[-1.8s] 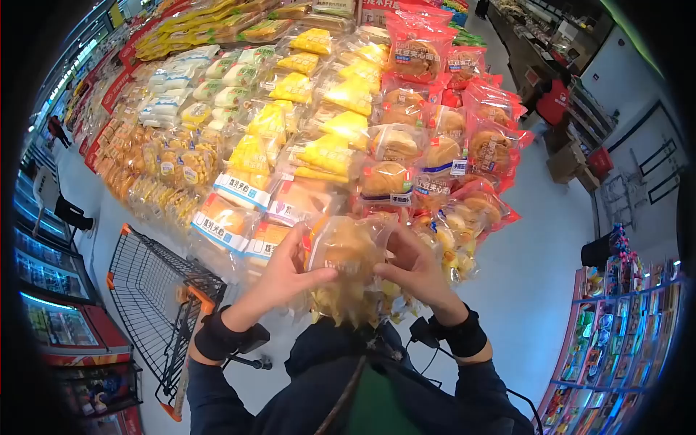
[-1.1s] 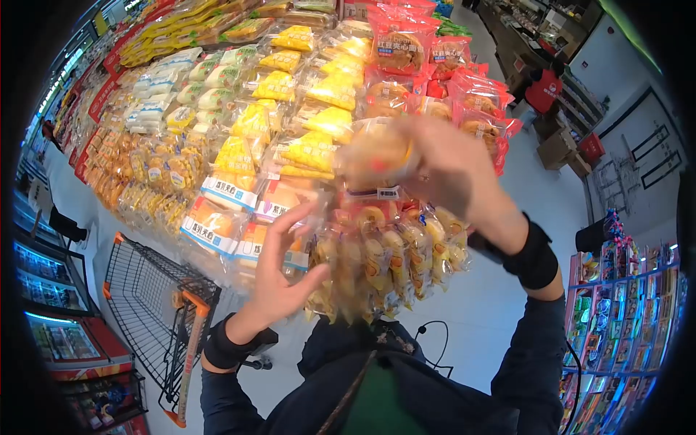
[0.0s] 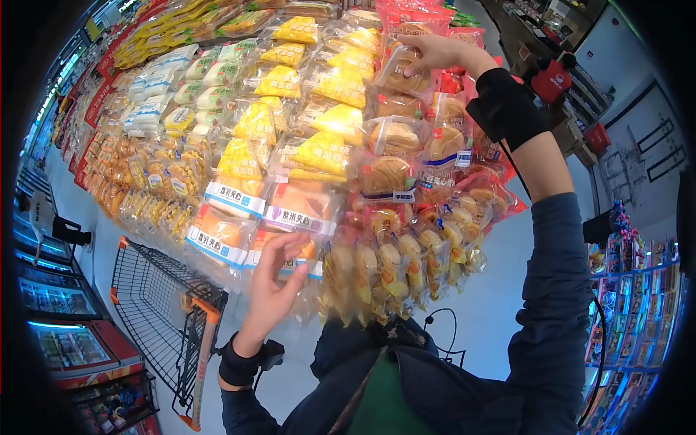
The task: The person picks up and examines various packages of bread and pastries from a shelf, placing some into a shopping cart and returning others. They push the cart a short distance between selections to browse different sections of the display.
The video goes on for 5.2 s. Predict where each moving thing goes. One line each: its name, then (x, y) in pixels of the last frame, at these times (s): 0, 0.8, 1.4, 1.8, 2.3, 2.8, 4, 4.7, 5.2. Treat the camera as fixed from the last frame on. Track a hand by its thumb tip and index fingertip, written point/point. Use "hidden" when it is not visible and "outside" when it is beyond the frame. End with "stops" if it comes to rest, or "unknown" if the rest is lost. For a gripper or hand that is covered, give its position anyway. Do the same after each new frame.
left hand: (305, 266)/(298, 235) (305, 276)/(298, 246) (306, 290)/(297, 262) (303, 293)/(293, 267) (305, 288)/(296, 263) (309, 288)/(301, 261) (307, 285)/(299, 259) (294, 280)/(288, 254) (305, 280)/(302, 253)
right hand: (407, 74)/(393, 41) (426, 76)/(426, 61) (393, 150)/(386, 116) (397, 138)/(385, 111) (381, 148)/(377, 131) (399, 200)/(394, 164) (424, 246)/(420, 226) (438, 268)/(447, 248) (447, 295)/(451, 286)

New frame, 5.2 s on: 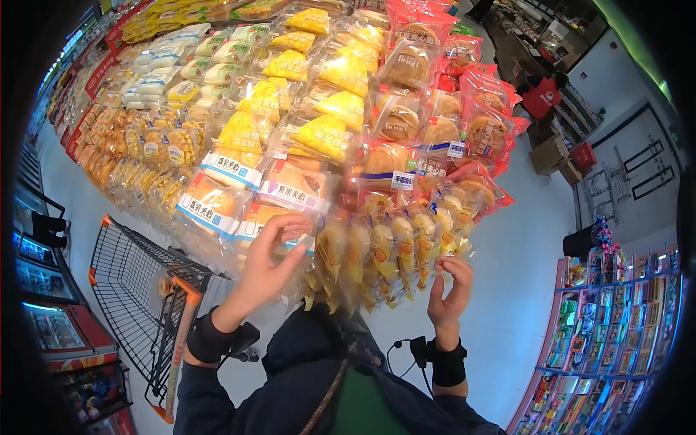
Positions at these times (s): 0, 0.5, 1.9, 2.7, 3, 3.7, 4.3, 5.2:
yellow triangular cake in clear wrapper: (322, 135) (322, 135) (322, 135) (315, 130) (343, 91) (383, 83) (314, 131) (326, 136)
left hand: (301, 247)/(301, 218) (258, 281)/(251, 260) (181, 244)/(184, 215) (259, 174)/(270, 166) (290, 160)/(305, 142) (308, 161)/(338, 130) (226, 155)/(239, 134) (225, 147)/(250, 121)
right hand: (441, 274)/(445, 262) (434, 274)/(438, 261) (316, 181)/(326, 155) (321, 154)/(321, 113) (330, 110)/(344, 73) (369, 98)/(382, 80) (318, 150)/(309, 105) (305, 115)/(310, 69)

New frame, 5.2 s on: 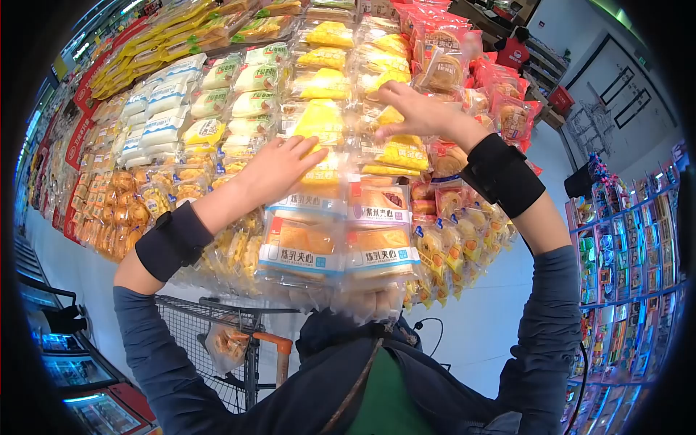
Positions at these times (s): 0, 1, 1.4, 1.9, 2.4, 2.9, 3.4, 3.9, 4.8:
left hand: (297, 183)/(325, 151) (298, 184)/(324, 149) (300, 182)/(324, 149) (298, 182)/(326, 151) (303, 67)/(315, 51) (334, 66)/(346, 56) (348, 72)/(342, 62) (321, 48)/(318, 28) (304, 47)/(304, 22)
right hand: (382, 135)/(371, 88) (374, 103)/(377, 67) (367, 106)/(374, 70) (368, 103)/(375, 69) (391, 84)/(389, 56) (372, 55)/(374, 41) (364, 51)/(368, 35) (345, 49)/(353, 30) (383, 42)/(387, 24)

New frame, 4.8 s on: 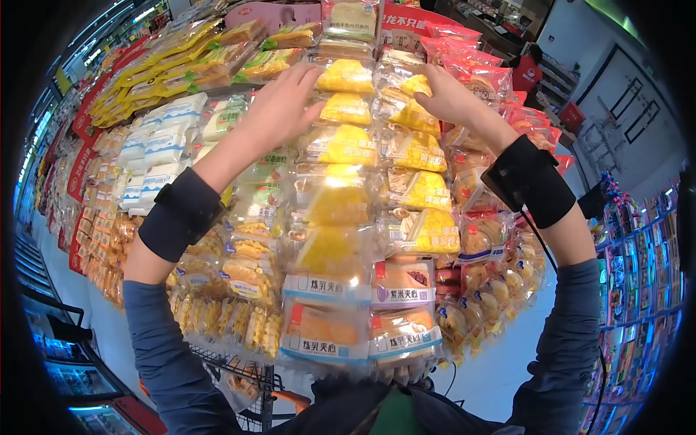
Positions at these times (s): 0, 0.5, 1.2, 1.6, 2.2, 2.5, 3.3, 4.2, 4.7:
shopping cart with orange corners: (231, 389) (231, 389) (231, 389) (231, 389) (231, 389) (231, 389) (231, 389) (231, 389) outside
left hand: (320, 104)/(319, 69) (324, 152)/(330, 115) (319, 151)/(325, 117) (316, 153)/(321, 118) (290, 186)/(294, 137) (304, 306)/(311, 262) (367, 381)/(383, 355) outside outside
right hand: (414, 95)/(417, 69) (388, 85)/(397, 60) (386, 75)/(385, 65) (388, 81)/(375, 63) (417, 124)/(413, 83) (477, 310)/(471, 263) (490, 381)/(493, 358) (467, 422)/(459, 420) outside

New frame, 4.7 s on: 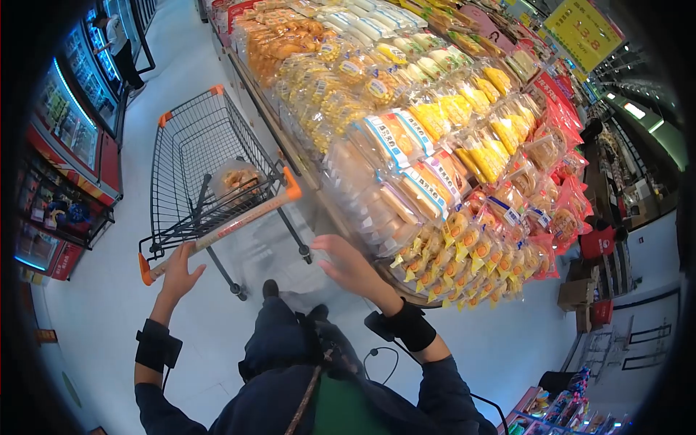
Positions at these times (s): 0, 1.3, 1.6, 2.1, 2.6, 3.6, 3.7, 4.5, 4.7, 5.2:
shopping cart with orange corners: (207, 174) (196, 151) (188, 140) (181, 122) (178, 107) (184, 73) (185, 69) (186, 60) (186, 58) (207, 40)
left hand: (202, 268)/(193, 243) (154, 237)/(152, 236) (148, 213)/(145, 215) (142, 186)/(140, 187) (140, 162)/(137, 164) (144, 112)/(142, 115) (145, 108)/(143, 109) (178, 81)/(175, 80) (178, 82)/(176, 79) (226, 40)/(233, 31)
right hand: (321, 265)/(315, 244) (242, 183)/(244, 179) (230, 161)/(233, 158) (218, 133)/(222, 132) (212, 115)/(216, 115) (206, 79)/(207, 79) (205, 76)/(206, 74) (200, 68)/(201, 60) (197, 51)/(199, 45) (312, 14)/(317, 14)

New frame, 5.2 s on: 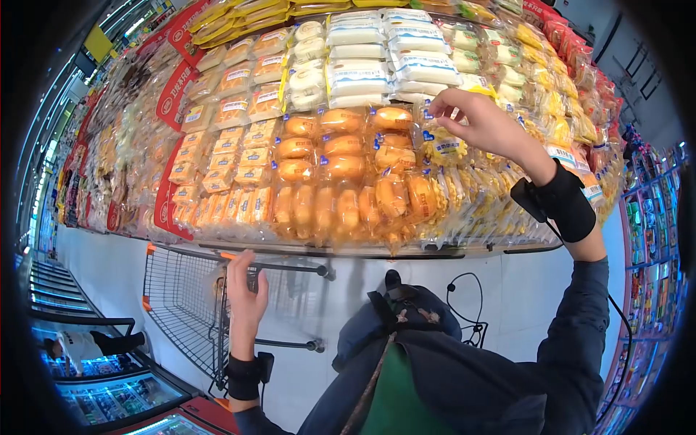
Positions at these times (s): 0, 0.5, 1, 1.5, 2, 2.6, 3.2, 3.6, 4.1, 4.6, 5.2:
oblong golden bun in clear wrapper: (395, 158) (395, 158) (399, 160) (400, 163) (389, 122) (381, 117) (379, 120) (376, 123) (379, 122) (369, 108) (362, 132)
left hand: (261, 273)/(253, 256) (350, 141)/(361, 121) (387, 159)/(383, 142) (381, 164)/(379, 144) (370, 122)/(367, 105) (353, 109)/(350, 93) (353, 111)/(350, 102) (352, 113)/(347, 100) (354, 117)/(353, 105) (351, 108)/(345, 96) (355, 132)/(347, 119)
right hand: (440, 121)/(437, 113) (411, 143)/(403, 133) (423, 153)/(413, 144) (421, 160)/(410, 145) (406, 114)/(400, 101) (391, 116)/(380, 97) (392, 116)/(383, 113) (391, 120)/(381, 103) (392, 118)/(383, 106) (404, 90)/(398, 77) (437, 134)/(430, 118)

